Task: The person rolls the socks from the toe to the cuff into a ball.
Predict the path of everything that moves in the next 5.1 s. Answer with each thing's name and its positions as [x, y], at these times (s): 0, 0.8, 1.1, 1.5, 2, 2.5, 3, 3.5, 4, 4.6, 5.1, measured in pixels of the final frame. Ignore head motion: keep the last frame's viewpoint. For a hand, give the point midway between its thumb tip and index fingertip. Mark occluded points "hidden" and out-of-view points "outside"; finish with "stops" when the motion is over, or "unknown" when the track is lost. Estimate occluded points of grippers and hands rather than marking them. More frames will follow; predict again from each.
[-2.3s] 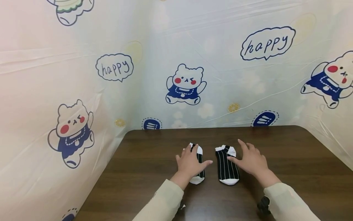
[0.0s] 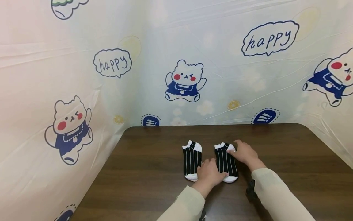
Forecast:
black striped ankle sock with white toe and cuff: [226, 163] [226, 163] [226, 162] [227, 162] [226, 157] [222, 154] [215, 153] [208, 153] [203, 154] [196, 154] [193, 155]
left hand: [216, 168] [215, 175] [215, 176] [216, 177] [214, 173] [210, 170] [203, 170] [196, 170] [191, 171] [185, 172] [183, 173]
right hand: [227, 147] [227, 152] [228, 153] [229, 152] [229, 145] [225, 141] [219, 140] [212, 141] [206, 141] [199, 142] [196, 144]

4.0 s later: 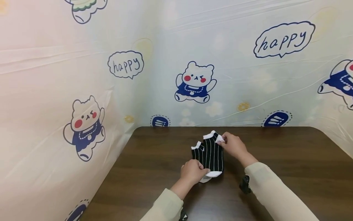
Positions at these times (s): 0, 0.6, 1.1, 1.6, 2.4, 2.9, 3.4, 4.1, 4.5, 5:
black striped ankle sock with white toe and cuff: [213, 155] [206, 155] [203, 156] [201, 157] stops
left hand: [201, 172] [195, 172] [192, 174] [192, 174] [191, 175] [191, 176] [190, 172] [192, 172] [194, 174] [193, 175]
right hand: [216, 142] [209, 143] [205, 145] [204, 146] [203, 150] [203, 150] [204, 145] [205, 146] [204, 151] [203, 158]

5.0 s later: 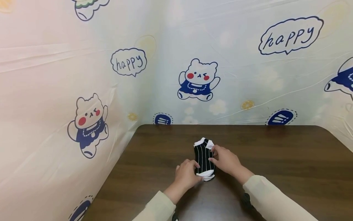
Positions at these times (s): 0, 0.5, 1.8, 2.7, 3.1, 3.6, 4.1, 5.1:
black striped ankle sock with white toe and cuff: [204, 158] [204, 158] [204, 159] [205, 162] [206, 164] stops
black striped ankle sock with white toe and cuff: [204, 161] [204, 161] [206, 162] [207, 164] stops
left hand: [196, 173] [196, 176] [197, 178] [194, 180] [196, 179] [198, 174] [198, 181] [199, 176]
right hand: [206, 156] [206, 163] [206, 169] [204, 178] [206, 181] [206, 180] [206, 180] [206, 175]

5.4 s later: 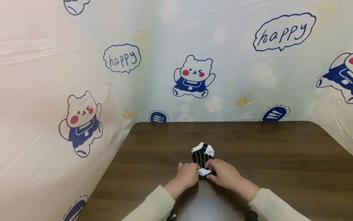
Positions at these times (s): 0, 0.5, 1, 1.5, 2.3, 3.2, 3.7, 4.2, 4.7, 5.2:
left hand: [194, 173] [195, 170] [195, 171] [194, 172] [193, 172] [196, 169] [196, 172] [197, 168] stops

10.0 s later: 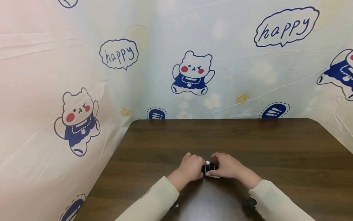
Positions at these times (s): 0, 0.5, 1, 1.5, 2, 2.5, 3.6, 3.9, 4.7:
black striped ankle sock with white toe and cuff: [209, 168] [210, 169] [209, 164] [214, 149] [210, 144] [207, 147] [205, 152] [208, 148] [208, 143]
black striped ankle sock with white toe and cuff: [209, 168] [210, 169] [209, 164] [214, 149] [210, 144] [207, 147] [205, 152] [208, 148] [208, 143]
left hand: [198, 170] [199, 170] [200, 158] [200, 159] [200, 148] [199, 144] [200, 151] [199, 146] [201, 141]
right hand: [205, 166] [204, 171] [206, 166] [212, 151] [210, 147] [206, 151] [202, 157] [208, 154] [212, 147]

